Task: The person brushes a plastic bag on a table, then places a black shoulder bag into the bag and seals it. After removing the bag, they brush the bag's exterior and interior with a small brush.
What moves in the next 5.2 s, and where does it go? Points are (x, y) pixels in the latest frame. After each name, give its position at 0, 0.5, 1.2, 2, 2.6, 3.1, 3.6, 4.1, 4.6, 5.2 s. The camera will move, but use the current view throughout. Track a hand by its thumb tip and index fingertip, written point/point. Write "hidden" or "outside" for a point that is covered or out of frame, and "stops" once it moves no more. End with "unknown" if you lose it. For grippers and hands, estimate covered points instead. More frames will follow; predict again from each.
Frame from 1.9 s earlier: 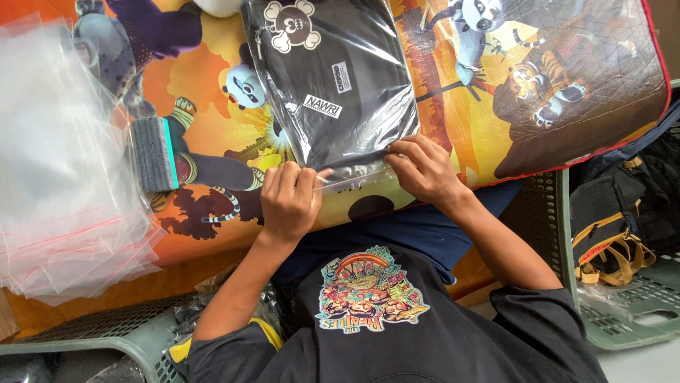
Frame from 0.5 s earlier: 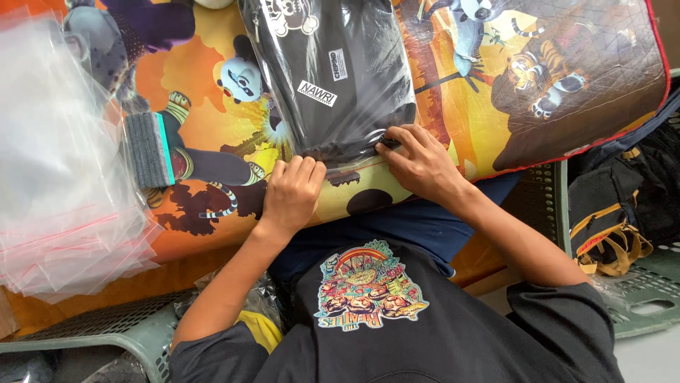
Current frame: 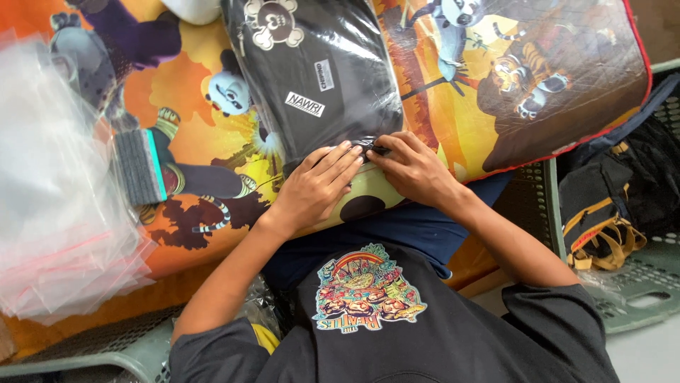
right hand: (385, 160)/(371, 156) (423, 152)/(417, 154) (416, 153)/(414, 152) (416, 148)/(415, 146) (410, 152)/(411, 151) (402, 152)/(405, 154) (395, 155)/(398, 155) (388, 156)/(392, 156) (387, 158)/(388, 157) (382, 159)/(384, 159)

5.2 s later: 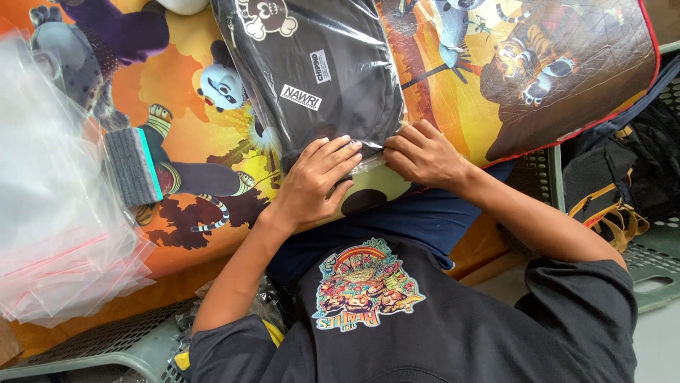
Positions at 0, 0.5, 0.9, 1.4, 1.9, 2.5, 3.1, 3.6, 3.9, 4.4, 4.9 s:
left hand: (356, 181)/(364, 156) (345, 162)/(346, 155) (331, 148)/(336, 153) (329, 150)/(335, 157) (331, 151)/(336, 158) (331, 150)/(337, 157) (338, 148)/(341, 155) (346, 151)/(345, 154) (345, 152)/(345, 155) (315, 165)/(300, 157) (317, 167)/(307, 158)
right hand: (385, 152)/(387, 152) (383, 150)/(389, 149) (384, 150)/(390, 150) (384, 150)/(389, 150) (382, 150)/(385, 153) (371, 152)/(381, 155) (368, 156)/(373, 160) (364, 159)/(369, 162) (360, 160)/(364, 161) (351, 163)/(361, 164) (347, 165)/(356, 164)

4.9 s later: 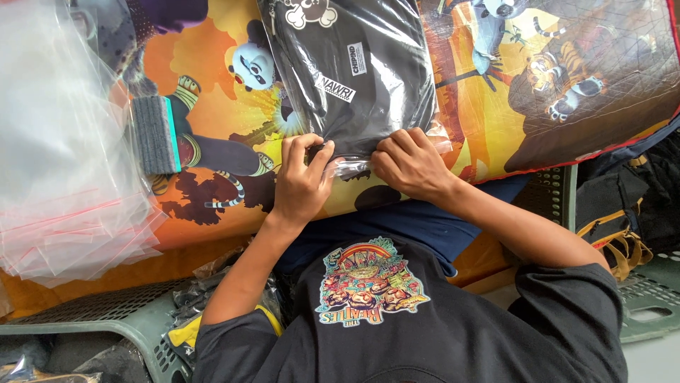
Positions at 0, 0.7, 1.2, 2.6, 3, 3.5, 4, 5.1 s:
black skull-print bag in clear plastic sleeve: (350, 72) (349, 74) (350, 73) (348, 76) (348, 76) (348, 77) (348, 77) (325, 114)
left hand: (340, 155)/(331, 145) (334, 158)/(328, 143) (334, 157)/(328, 142) (327, 161)/(328, 144) (323, 178)/(328, 144) (318, 188)/(328, 144) (317, 189)/(328, 143) (344, 180)/(338, 142)
right hand: (372, 156)/(379, 156) (377, 156)/(381, 159) (362, 162)/(365, 163) (345, 166)/(352, 168) (339, 169)/(345, 171) (332, 171)/(341, 172) (327, 172)/(333, 170) (370, 48)/(387, 10)

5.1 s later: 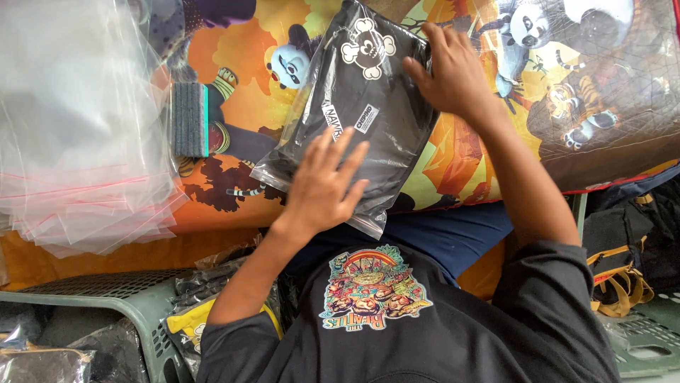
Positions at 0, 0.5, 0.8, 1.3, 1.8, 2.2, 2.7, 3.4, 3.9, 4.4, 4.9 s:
black skull-print bag in clear plastic sleeve: (356, 117) (436, 118) (455, 126) (432, 128) (423, 131) (428, 130) (427, 126) (412, 132) (415, 139) (418, 137) (422, 142)
left hand: (367, 180)/(367, 143) (411, 171)/(434, 137) (441, 159)/(455, 140) (402, 151)/(394, 138) (373, 141)/(377, 137) (415, 115)/(430, 75) (405, 110)/(425, 77) (402, 167)/(400, 153) (397, 164)/(396, 153) (396, 160)/(396, 149) (396, 161)/(399, 148)
right hand: (406, 62)/(424, 30) (516, 86)/(535, 77) (507, 128)/(476, 121) (434, 128)/(436, 92) (379, 171)/(398, 117) (378, 170)/(397, 117) (387, 160)/(417, 108) (409, 137)/(415, 114) (344, 88)/(348, 90) (353, 88)/(362, 91) (357, 98)/(364, 94)

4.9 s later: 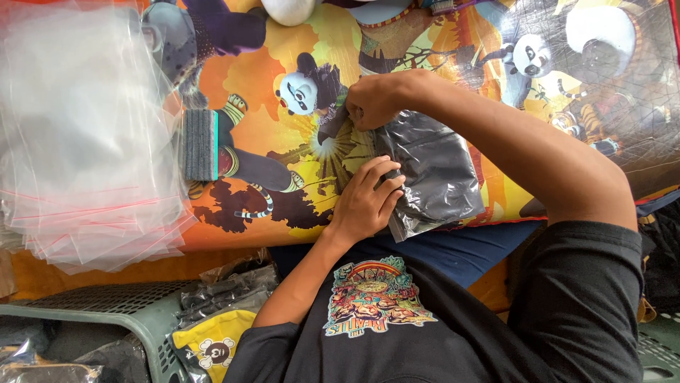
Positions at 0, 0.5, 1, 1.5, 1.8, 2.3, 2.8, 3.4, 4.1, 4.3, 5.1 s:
black skull-print bag in clear plastic sleeve: (427, 170) (428, 172) (431, 175) (476, 159) (429, 185) (402, 187) (268, 346) stops
black and grey shoulder bag: (679, 255) (679, 255) (679, 255) (679, 255) (679, 255) (679, 255) (679, 255) (679, 255) (679, 255) (679, 255) outside
left hand: (402, 190)/(405, 177) (403, 191)/(406, 178) (367, 173)/(364, 158) (400, 170)/(384, 155) (333, 193)/(310, 166) (322, 210)/(304, 170) (311, 271)/(293, 241) (504, 242)/(520, 224) (632, 297)/(642, 293) (650, 282)/(650, 278) (649, 269)/(641, 264)
right hand: (363, 124)/(370, 118) (367, 121)/(375, 118) (361, 125)/(380, 70) (552, 145)/(550, 136) (526, 160)/(519, 147) (500, 194)/(509, 163) (653, 335)/(493, 374) outside outside outside/(678, 320) (658, 297)/(661, 300)

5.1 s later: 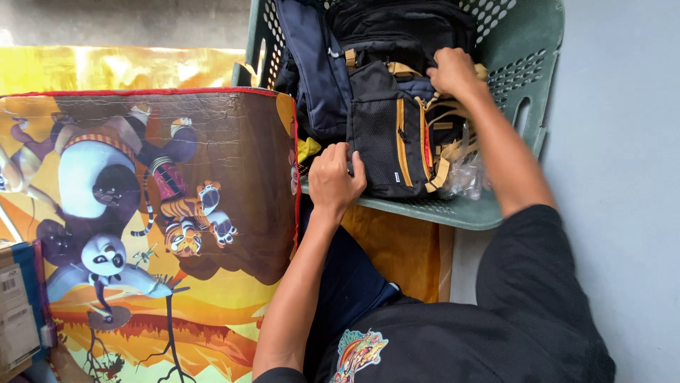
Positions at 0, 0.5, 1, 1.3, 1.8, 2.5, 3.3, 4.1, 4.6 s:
black and grey shoulder bag: (409, 32) (482, 79) (522, 207) (294, 297) outside outside outside outside outside
left hand: (356, 152)/(350, 156) (364, 170)/(356, 167) (325, 228)/(327, 184) (239, 381)/(207, 344) outside outside outside outside outside
right hand: (429, 72)/(437, 64) (594, 33)/(584, 56) outside (338, 125)/(330, 101) (122, 350)/(82, 355) outside outside outside outside

